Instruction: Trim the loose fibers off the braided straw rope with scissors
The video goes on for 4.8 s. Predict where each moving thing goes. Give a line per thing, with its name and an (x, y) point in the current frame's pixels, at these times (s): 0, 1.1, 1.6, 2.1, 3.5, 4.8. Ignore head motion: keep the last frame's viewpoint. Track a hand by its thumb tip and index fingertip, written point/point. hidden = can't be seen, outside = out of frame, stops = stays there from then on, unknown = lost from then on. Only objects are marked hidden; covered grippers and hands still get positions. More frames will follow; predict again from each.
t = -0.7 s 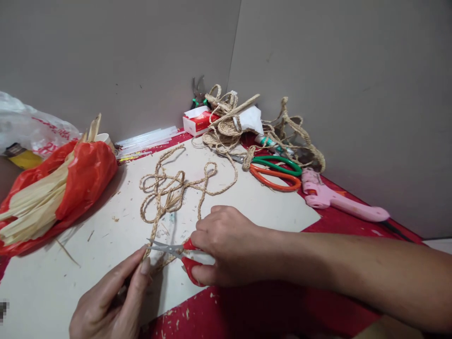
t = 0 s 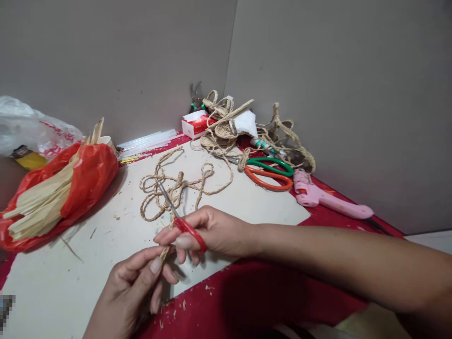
small red-handled scissors: (177, 218) (173, 244) (180, 246) (184, 243) (181, 252) (182, 248)
long braided straw rope: (168, 193) (159, 214) (165, 208) (167, 207) (172, 199) (171, 200)
left hand: (163, 256)/(171, 253) (144, 269)/(146, 255) (149, 264)/(148, 245) (151, 267)/(148, 247) (156, 268)/(151, 253) (156, 265)/(150, 250)
right hand: (174, 246)/(167, 254) (181, 264)/(199, 257) (190, 267)/(199, 245) (193, 263)/(202, 242) (195, 270)/(205, 248) (194, 265)/(203, 244)

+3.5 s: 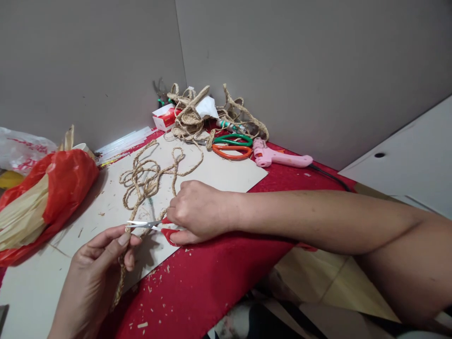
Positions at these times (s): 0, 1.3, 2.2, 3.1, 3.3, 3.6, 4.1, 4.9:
small red-handled scissors: (158, 226) (158, 222) (150, 222) (150, 236) (152, 254) (125, 257) (129, 223) (145, 210)
long braided straw rope: (141, 181) (141, 183) (136, 184) (151, 175) (139, 186) (130, 194) (142, 180) (150, 177)
left hand: (132, 239)/(129, 230) (132, 237)/(129, 228) (128, 226)/(134, 220) (141, 222)/(146, 233) (138, 226)/(147, 247) (109, 227)/(126, 244) (117, 220)/(127, 241) (146, 223)/(145, 218)
right hand: (171, 237)/(181, 220) (169, 232)/(178, 216) (161, 233)/(173, 228) (160, 272)/(168, 266) (154, 301)/(160, 280) (157, 267)/(151, 263) (151, 242)/(155, 225) (156, 217)/(165, 208)

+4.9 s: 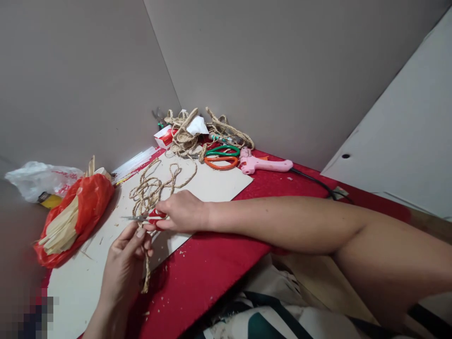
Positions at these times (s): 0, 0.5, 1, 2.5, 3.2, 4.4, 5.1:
small red-handled scissors: (147, 218) (153, 186) (171, 158) (161, 227) (165, 230) (165, 222) (164, 223)
long braided straw rope: (148, 193) (149, 197) (149, 192) (138, 203) (143, 202) stops
left hand: (145, 228)/(146, 225) (158, 231)/(158, 230) (111, 259)/(112, 246) (145, 232)/(145, 231) (151, 238)/(149, 237) (146, 236)/(145, 230) (146, 235)/(145, 228)
right hand: (155, 224)/(163, 217) (144, 192)/(148, 205) (163, 151)/(167, 168) (168, 237)/(179, 226) (174, 238)/(185, 226) (172, 230)/(184, 221) (173, 229)/(184, 221)

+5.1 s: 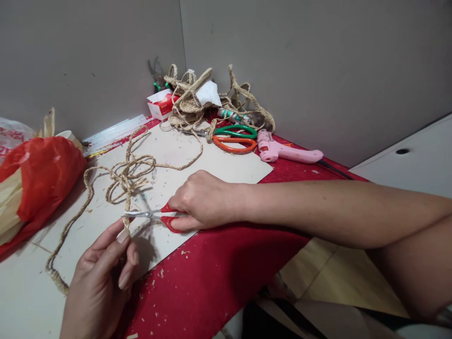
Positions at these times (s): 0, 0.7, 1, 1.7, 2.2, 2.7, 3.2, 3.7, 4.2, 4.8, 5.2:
small red-handled scissors: (157, 215) (157, 218) (158, 211) (158, 217) (158, 214) (157, 205) (158, 202) (160, 213) (159, 199) (158, 211) (156, 206)
left hand: (132, 233)/(130, 222) (132, 234)/(128, 228) (134, 232)/(127, 226) (132, 231)/(134, 237) (138, 236)/(138, 223) (135, 232)/(136, 216) (134, 231)/(134, 214) (132, 232)/(135, 220) (131, 226)/(134, 212) (137, 230)/(132, 213) (130, 229)/(129, 213)
right hand: (170, 223)/(183, 212) (169, 228)/(182, 213) (170, 219)/(181, 213) (170, 228)/(183, 216) (169, 224)/(183, 209) (170, 216)/(183, 208) (171, 213)/(184, 209) (173, 220)/(187, 211) (169, 211)/(183, 205) (168, 221)/(183, 207) (167, 217)/(181, 204)

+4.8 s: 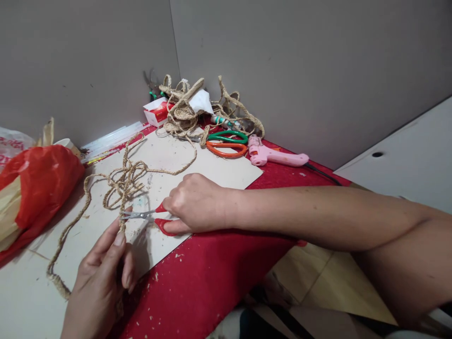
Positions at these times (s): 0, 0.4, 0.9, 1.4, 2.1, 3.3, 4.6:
small red-handled scissors: (153, 216) (151, 211) (151, 216) (152, 211) (152, 216) (146, 190) (154, 172)
left hand: (132, 235)/(128, 218) (125, 234)/(125, 218) (131, 234)/(122, 216) (130, 237)/(121, 215) (133, 232)/(125, 218) (128, 232)/(137, 223) (138, 241)/(136, 238)
right hand: (163, 225)/(177, 211) (162, 221)/(175, 208) (161, 227)/(177, 211) (165, 215)/(176, 212) (162, 227)/(176, 212) (146, 212)/(168, 218) (139, 190)/(167, 194)

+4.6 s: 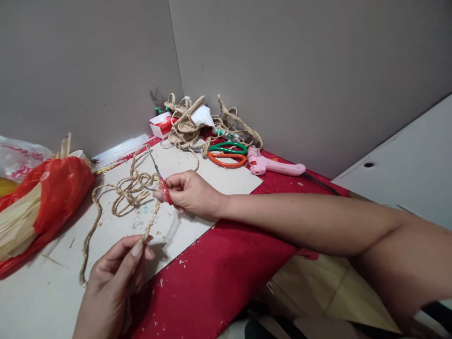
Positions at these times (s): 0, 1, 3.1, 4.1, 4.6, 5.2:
small red-handled scissors: (162, 181) (159, 227) (155, 203) (162, 204) (161, 220) (162, 224)
left hand: (147, 244)/(144, 242) (131, 240)/(129, 230) (146, 247)/(146, 229) (135, 241)/(135, 231) (136, 242)/(132, 230) (137, 242)/(131, 232)
right hand: (149, 197)/(173, 201) (169, 236)/(181, 222) (146, 220)/(162, 232) (163, 217)/(181, 213) (173, 224)/(181, 218) (174, 230)/(182, 223)

